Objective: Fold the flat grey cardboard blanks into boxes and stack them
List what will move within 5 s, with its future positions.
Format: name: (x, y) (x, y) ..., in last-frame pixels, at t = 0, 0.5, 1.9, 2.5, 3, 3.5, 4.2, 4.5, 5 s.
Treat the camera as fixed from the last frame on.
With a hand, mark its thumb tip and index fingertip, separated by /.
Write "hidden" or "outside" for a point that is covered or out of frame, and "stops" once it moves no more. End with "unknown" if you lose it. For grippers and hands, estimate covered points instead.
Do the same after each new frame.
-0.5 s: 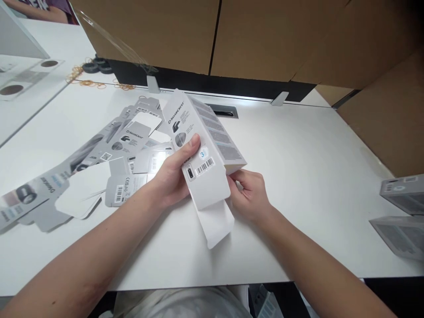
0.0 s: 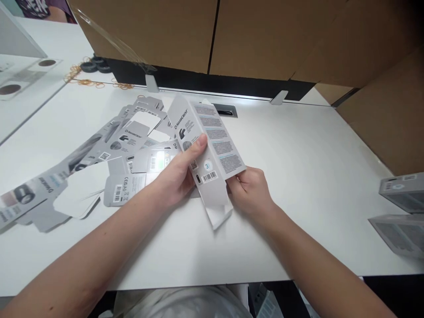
grey printed cardboard box: (207, 150) (187, 134) (204, 144) (179, 126) (172, 122) (168, 122) (175, 125) (171, 124) (187, 133)
left hand: (211, 135)/(214, 136) (179, 126)/(182, 120) (195, 128)/(216, 146) (173, 123)/(185, 123) (172, 120)/(181, 120) (165, 114)/(178, 120) (172, 119)/(183, 123) (162, 110)/(178, 115) (180, 119)/(196, 125)
right hand: (223, 169)/(231, 189) (213, 168)/(217, 169) (213, 176)/(215, 189) (233, 150)/(232, 168) (240, 150)/(251, 169) (247, 150)/(242, 165) (236, 149)/(249, 183) (223, 170)/(230, 142) (219, 175)/(245, 138)

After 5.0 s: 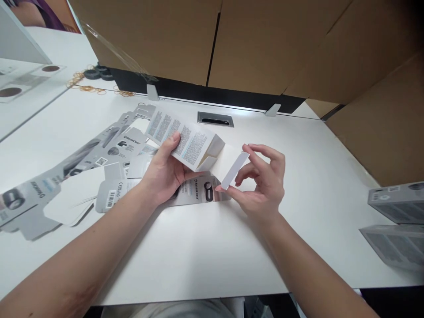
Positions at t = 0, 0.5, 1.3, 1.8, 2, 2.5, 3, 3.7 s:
grey printed cardboard box: (185, 141) (196, 147) (197, 149) (197, 149) (198, 149) (201, 150) (201, 151) (223, 158)
left hand: (179, 129)/(194, 134) (200, 141)/(210, 145) (210, 148)/(212, 148) (207, 144)/(209, 145) (210, 148)/(211, 146) (210, 150)/(212, 149) (207, 145)/(216, 152) (222, 194)/(207, 156)
right hand: (215, 183)/(240, 148) (215, 183)/(240, 148) (217, 182)/(239, 152) (220, 182)/(234, 155) (222, 181)/(234, 158) (218, 185)/(231, 163) (231, 184)/(225, 168) (220, 200)/(220, 162)

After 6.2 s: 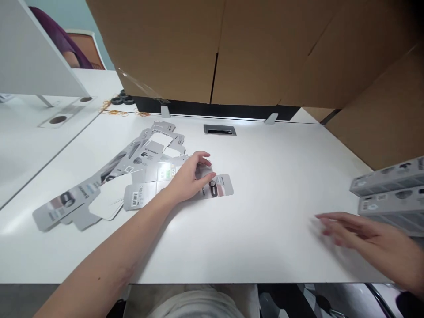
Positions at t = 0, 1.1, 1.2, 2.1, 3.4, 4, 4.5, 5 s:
grey printed cardboard box: (207, 186) (204, 181) (207, 183) (215, 188) (216, 184) (227, 176) (216, 164) (214, 158)
left hand: (214, 174)/(210, 158) (206, 161)/(194, 161) (207, 162)/(193, 166) unknown
right hand: (322, 220)/(324, 224) (228, 172)/(234, 174) (231, 169)/(236, 173) (249, 157)/(255, 160) (268, 148)/(259, 163) (253, 155)/(241, 153) (228, 174)/(228, 192) (232, 170)/(229, 183)

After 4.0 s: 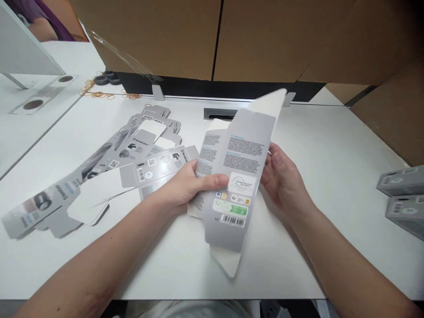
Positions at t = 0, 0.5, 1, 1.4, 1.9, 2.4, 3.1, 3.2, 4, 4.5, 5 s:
grey printed cardboard box: (232, 177) (217, 160) (215, 153) (195, 137) (187, 150) (216, 170) (234, 158) (226, 158) (198, 149) (211, 163) (217, 169)
left hand: (231, 178)/(232, 169) (222, 161)/(216, 152) (225, 157)/(218, 147) (200, 137)/(191, 124) (185, 127)/(190, 133) (206, 137)/(221, 150) (223, 161)/(240, 157) (227, 159)/(246, 165) (209, 143)/(205, 142) (222, 156)/(223, 157) (224, 160)/(226, 163)
right hand: (268, 150)/(250, 144) (232, 173)/(231, 193) (238, 169)/(233, 181) (232, 174)/(234, 161) (237, 178)/(236, 164) (229, 190)/(240, 201) (243, 182)/(232, 190) (235, 174)/(222, 192) (237, 174)/(236, 179) (225, 211)/(242, 198) (235, 190)/(242, 203)

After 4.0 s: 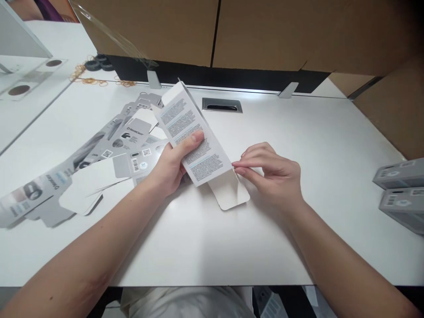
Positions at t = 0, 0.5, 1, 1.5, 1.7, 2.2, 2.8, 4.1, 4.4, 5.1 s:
grey printed cardboard box: (193, 137) (207, 152) (214, 159) (199, 130) (173, 111) (178, 111) (176, 114) (186, 119) (189, 121) (204, 134)
left hand: (204, 130)/(201, 132) (218, 144)/(220, 147) (220, 149)/(223, 154) (205, 128)/(205, 128) (177, 113)/(182, 112) (186, 119)/(191, 117) (179, 112)/(188, 114) (181, 113)/(196, 119) (185, 117)/(199, 121) (205, 129)/(222, 136)
right hand: (233, 164)/(233, 169) (221, 201)/(238, 189) (231, 181)/(238, 193) (235, 160)/(244, 167) (240, 150)/(243, 172) (237, 165)/(246, 180) (240, 160)/(241, 178) (225, 169)/(239, 186) (242, 156)/(245, 189) (230, 179)/(258, 128)

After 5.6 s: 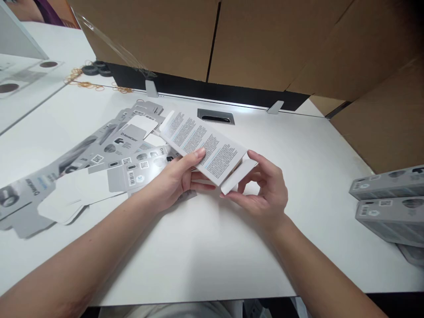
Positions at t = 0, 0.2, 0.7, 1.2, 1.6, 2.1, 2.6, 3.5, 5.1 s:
grey printed cardboard box: (204, 148) (204, 147) (203, 147) (204, 148) (205, 149) (203, 149) (210, 151) (216, 145) hidden
left hand: (207, 146)/(220, 150) (206, 145)/(219, 149) (205, 145)/(217, 148) (209, 147)/(218, 150) (213, 150)/(218, 150) (213, 149)/(215, 151) (216, 158)/(217, 156) (222, 184)/(210, 146) (188, 167)/(182, 145)
right hand: (219, 193)/(245, 150) (218, 192)/(243, 156) (220, 187)/(242, 155) (223, 187)/(249, 150) (223, 187)/(253, 149) (222, 192)/(246, 153) (223, 192)/(238, 161) (241, 201)/(240, 149) unknown

